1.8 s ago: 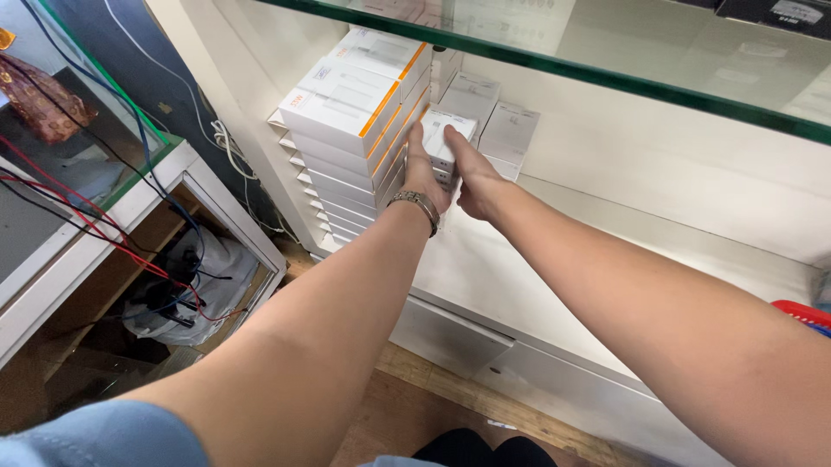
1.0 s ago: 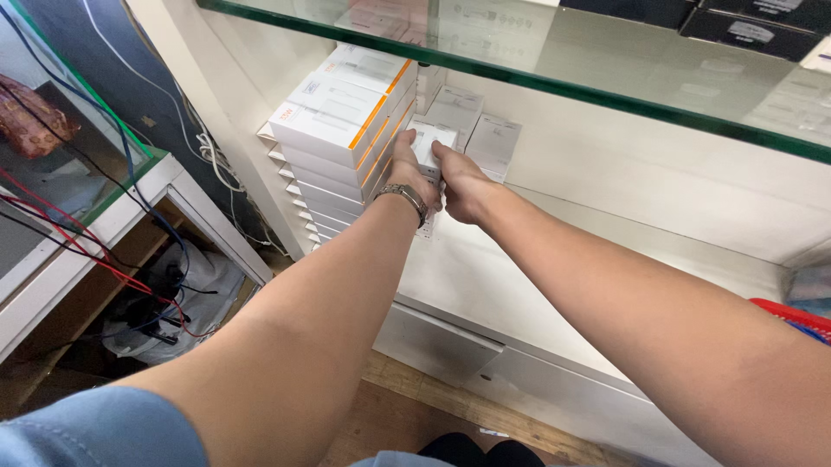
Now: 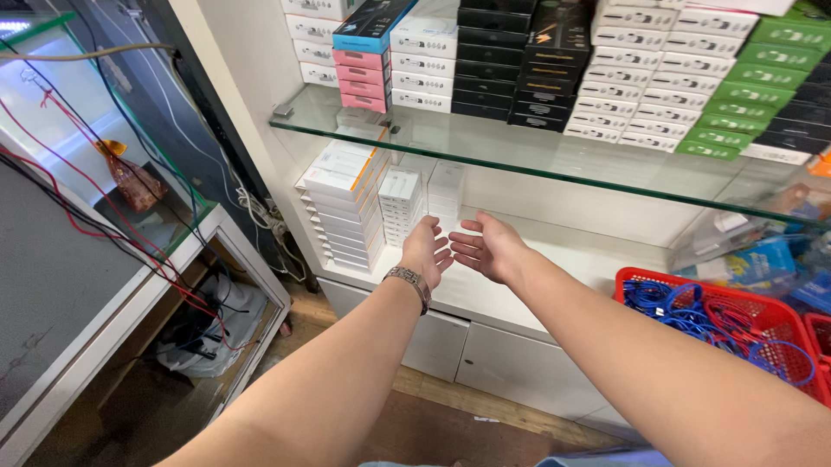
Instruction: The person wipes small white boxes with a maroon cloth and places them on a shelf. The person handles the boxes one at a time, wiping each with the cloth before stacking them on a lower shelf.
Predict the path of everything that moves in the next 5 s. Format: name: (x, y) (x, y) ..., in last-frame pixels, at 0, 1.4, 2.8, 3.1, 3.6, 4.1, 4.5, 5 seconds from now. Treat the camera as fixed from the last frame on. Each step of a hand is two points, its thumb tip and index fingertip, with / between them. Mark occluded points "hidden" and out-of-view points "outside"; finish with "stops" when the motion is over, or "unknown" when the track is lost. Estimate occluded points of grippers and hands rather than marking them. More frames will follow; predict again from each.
left hand: (435, 218)/(438, 227) outside outside unknown
right hand: (482, 214)/(461, 225) outside outside unknown

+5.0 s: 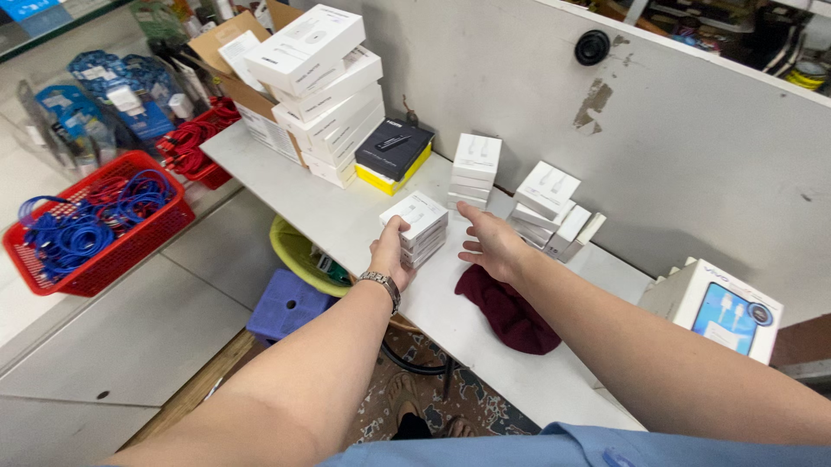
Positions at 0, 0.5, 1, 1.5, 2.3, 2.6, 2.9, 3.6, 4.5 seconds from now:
maroon cloth: (509, 311) (517, 316) (511, 252) (443, 236) (302, 305) (296, 287) (352, 311) (318, 336) (364, 258)
small white box: (414, 215) (445, 215) (426, 210) (397, 231) (264, 285) (242, 328) (221, 300) (239, 295) (293, 290)
left hand: (406, 223)/(396, 233) (451, 223)/(386, 207) (453, 232)/(397, 201) (381, 183)/(421, 191) (225, 229)/(298, 223) (215, 251)/(281, 248) (178, 238)/(255, 233) (199, 241)/(272, 236) (327, 269)/(321, 243)
right hand: (463, 206)/(478, 217) (486, 297)/(505, 256) (516, 234)/(509, 216) (431, 202)/(433, 177) (318, 303)/(301, 270) (306, 267)/(302, 232) (337, 285)/(331, 255) (306, 312)/(296, 287) (355, 252)/(350, 224)

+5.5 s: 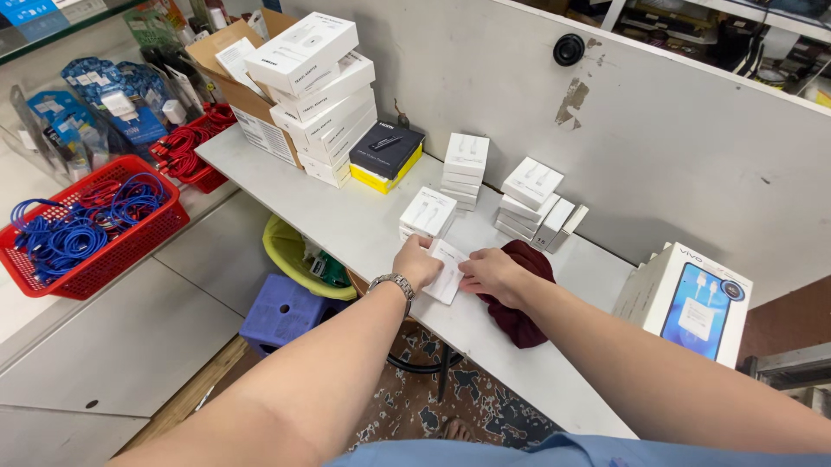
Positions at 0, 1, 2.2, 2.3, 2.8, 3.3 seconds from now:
maroon cloth: (522, 296) (522, 224) (204, 300) (194, 311) (168, 314) (60, 411)
small white box: (444, 271) (428, 274) stops
small white box: (427, 210) (426, 211) hidden hidden (106, 348) outside
left hand: (442, 264)/(429, 245) (443, 239)/(407, 187) (209, 318)/(200, 288) (181, 340)/(174, 292) (131, 360)/(137, 321) (6, 366)/(35, 349)
right hand: (461, 266)/(468, 261) (527, 222)/(524, 201) (164, 302)/(194, 240) (157, 311)/(172, 271) (141, 301)/(146, 288) (9, 426)/(25, 383)

